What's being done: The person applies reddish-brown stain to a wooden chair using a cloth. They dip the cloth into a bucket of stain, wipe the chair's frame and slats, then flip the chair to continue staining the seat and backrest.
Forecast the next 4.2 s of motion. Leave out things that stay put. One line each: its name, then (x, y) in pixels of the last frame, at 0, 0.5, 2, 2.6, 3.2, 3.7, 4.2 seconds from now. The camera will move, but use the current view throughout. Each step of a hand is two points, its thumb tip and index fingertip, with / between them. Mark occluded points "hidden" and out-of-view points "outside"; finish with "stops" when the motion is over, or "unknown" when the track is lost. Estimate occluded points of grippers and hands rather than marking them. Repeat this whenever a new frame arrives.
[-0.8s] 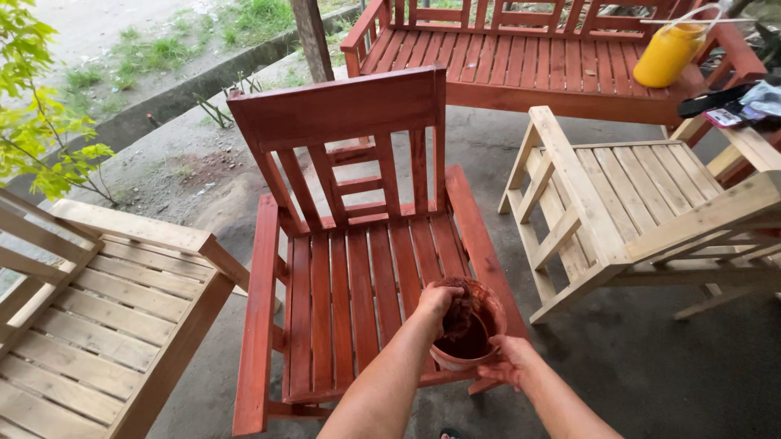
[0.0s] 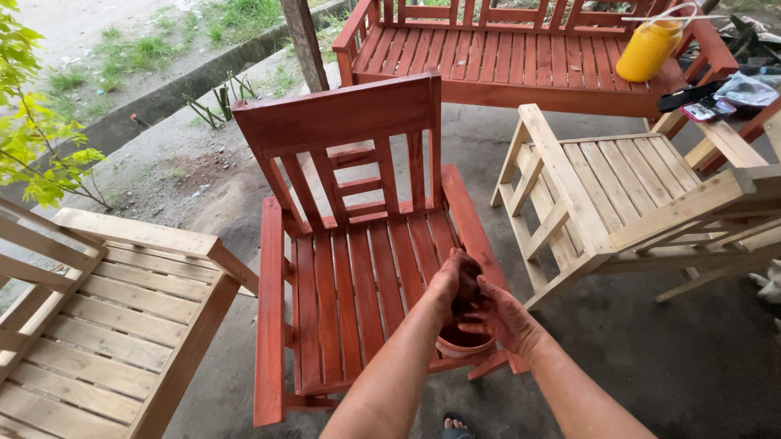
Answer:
stain-soaked reddish-brown cloth: (465, 280) (485, 270) (445, 244) (462, 232) (439, 249) (405, 275) (328, 365)
left hand: (457, 251)/(477, 262) (492, 288)/(471, 246) (448, 245)/(442, 234) (463, 241)/(467, 227) (440, 247)/(438, 236) (399, 260)/(398, 252) (322, 365)/(312, 337)
right hand: (480, 279)/(462, 286) (486, 274)/(479, 266) (503, 260)/(497, 260) (499, 255)/(494, 255) (492, 247)/(485, 245) (419, 249)/(410, 243) (323, 333)/(321, 324)

